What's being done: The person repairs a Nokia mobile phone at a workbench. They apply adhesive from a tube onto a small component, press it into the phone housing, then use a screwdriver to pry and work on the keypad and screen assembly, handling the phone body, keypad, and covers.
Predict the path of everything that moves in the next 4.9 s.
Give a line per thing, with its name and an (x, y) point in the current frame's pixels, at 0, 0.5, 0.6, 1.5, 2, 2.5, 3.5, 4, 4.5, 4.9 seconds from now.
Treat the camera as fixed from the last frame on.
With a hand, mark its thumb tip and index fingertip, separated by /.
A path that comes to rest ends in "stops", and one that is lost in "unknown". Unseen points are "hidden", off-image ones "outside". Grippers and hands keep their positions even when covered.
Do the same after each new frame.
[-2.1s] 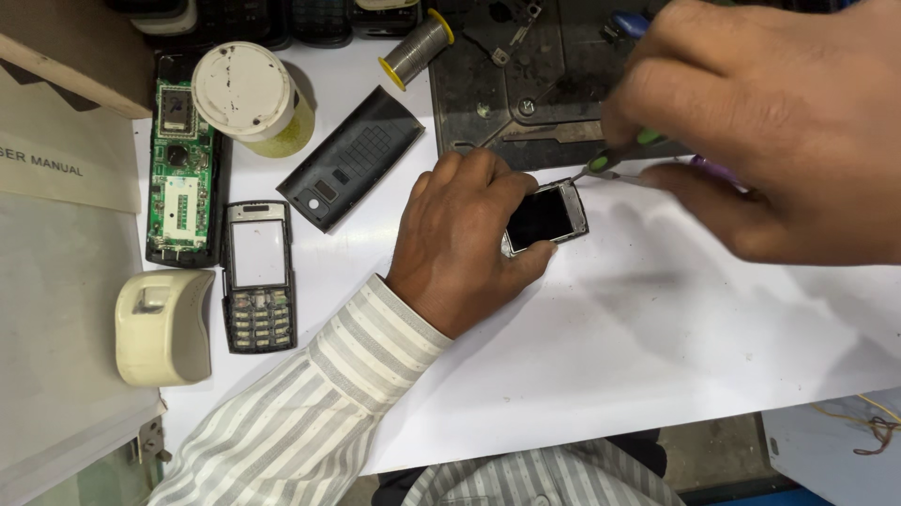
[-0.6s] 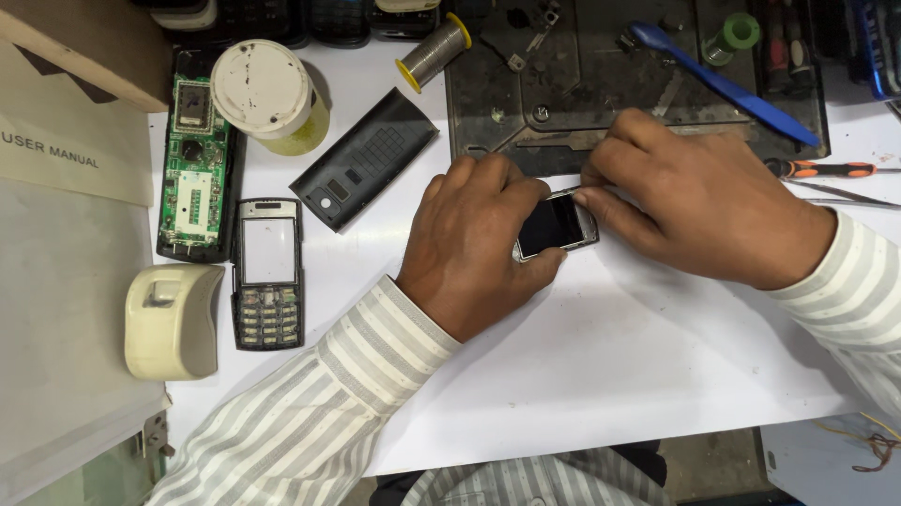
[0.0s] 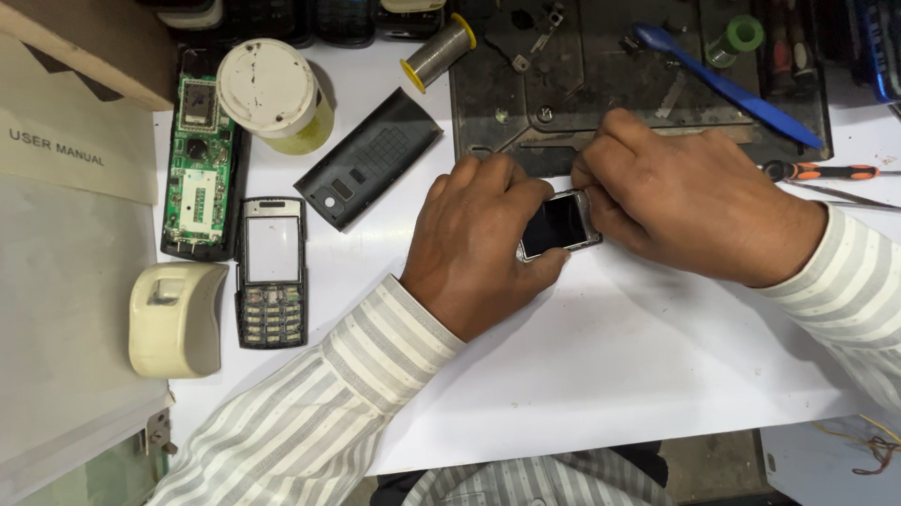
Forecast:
opened Nokia phone body with screen: (558, 225) (557, 224) (557, 224) (564, 261) (591, 243) (582, 227) stops
green and black screwdriver: hidden hidden hidden (771, 239) (794, 211) (750, 227) (697, 242) (685, 247) (695, 241) (693, 236)
left hand: (553, 255)/(538, 215) (559, 260)/(543, 180) (560, 257)/(538, 176) (499, 289)/(603, 210) (554, 283)/(546, 217) (550, 264)/(529, 216) (549, 262)/(535, 213) (550, 264)/(529, 226) stops
right hand: (592, 196)/(599, 169) (563, 107)/(562, 91) (586, 85)/(577, 72) (851, 164)/(834, 196) (825, 197)/(859, 159) (758, 228)/(808, 181) (686, 273)/(747, 237) (693, 282)/(704, 237) (702, 293)/(728, 217) (719, 262)/(720, 222)

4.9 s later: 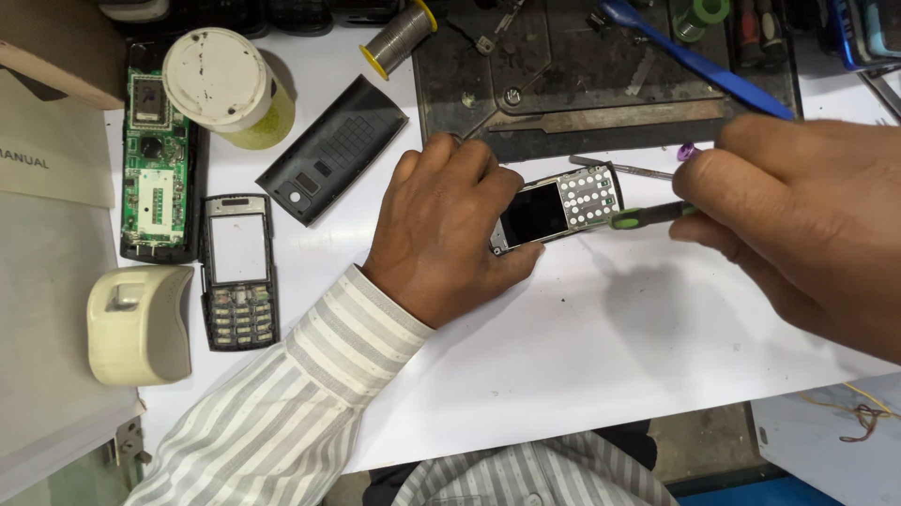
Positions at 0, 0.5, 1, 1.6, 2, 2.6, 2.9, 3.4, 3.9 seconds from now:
green and black screwdriver: (664, 212) (640, 219) (645, 218) (670, 208) (638, 220) (648, 211) (641, 218) (670, 204) (634, 228)
right hand: (691, 237)/(690, 196) (689, 256)/(677, 196) (674, 242)/(673, 200) (669, 249)/(691, 176) (688, 244)/(672, 212) (678, 226)/(705, 179) (690, 239)/(682, 214) (679, 239)/(687, 157) (729, 249)/(663, 218)

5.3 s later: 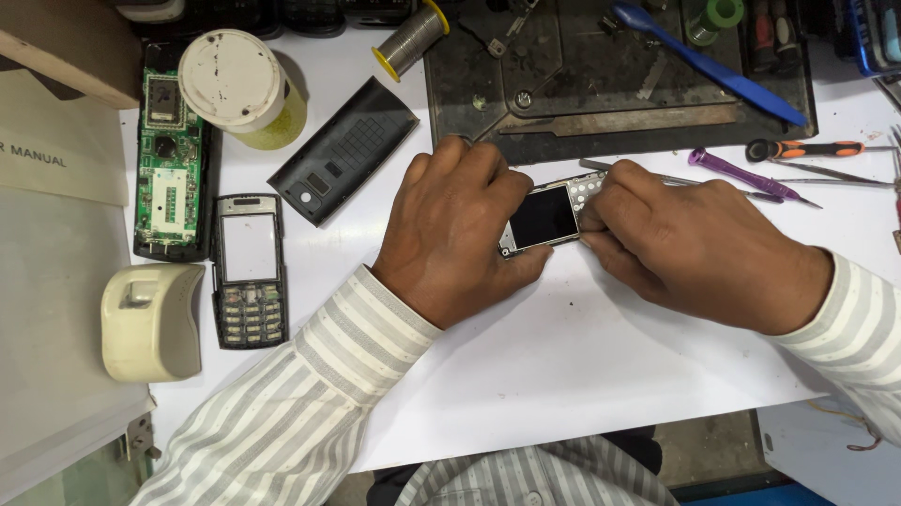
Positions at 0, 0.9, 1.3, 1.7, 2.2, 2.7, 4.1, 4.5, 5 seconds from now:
opened Nokia phone body with screen: (562, 212) (568, 211) (569, 213) (613, 265) (607, 258) (576, 210) (562, 212) stops
green and black screwdriver: hidden hidden hidden hidden hidden (742, 203) (595, 236) (592, 239) (587, 248)
left hand: (535, 251)/(513, 206) (537, 249)/(511, 204) (542, 254)/(514, 206) (542, 300)/(538, 276) (526, 282)/(579, 197) (527, 249)/(542, 170) (540, 246)/(546, 169) stops
right hand: (596, 246)/(602, 219) (559, 76)/(559, 58) (663, 194)/(687, 206) (623, 226)/(605, 184) (631, 315)/(637, 233) (820, 161)/(802, 219) (846, 165)/(719, 274) (821, 186)/(715, 281) (709, 207)/(680, 276)

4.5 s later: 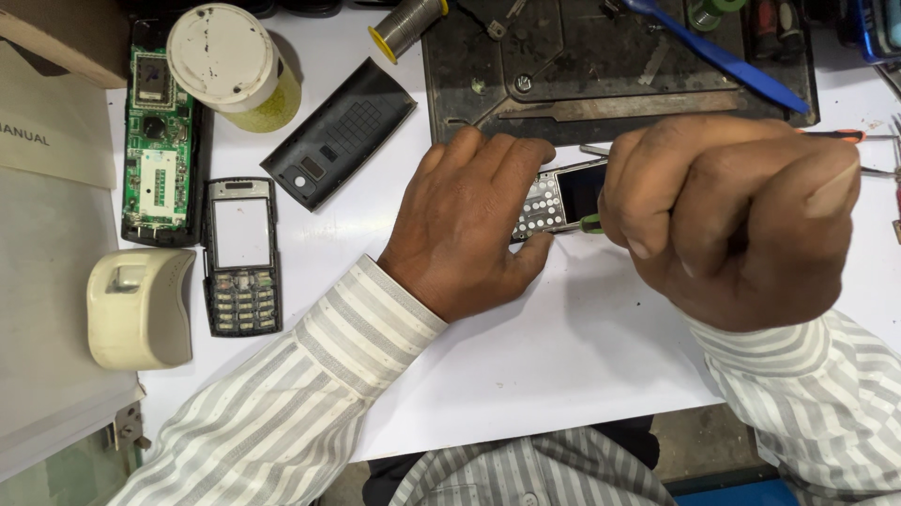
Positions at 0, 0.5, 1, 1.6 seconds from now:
green and black screwdriver: (591, 222) (586, 228) (652, 195) (637, 212)
right hand: (829, 160)/(716, 265) (714, 180)/(681, 258) (638, 227)/(696, 172) (647, 252)/(661, 202)

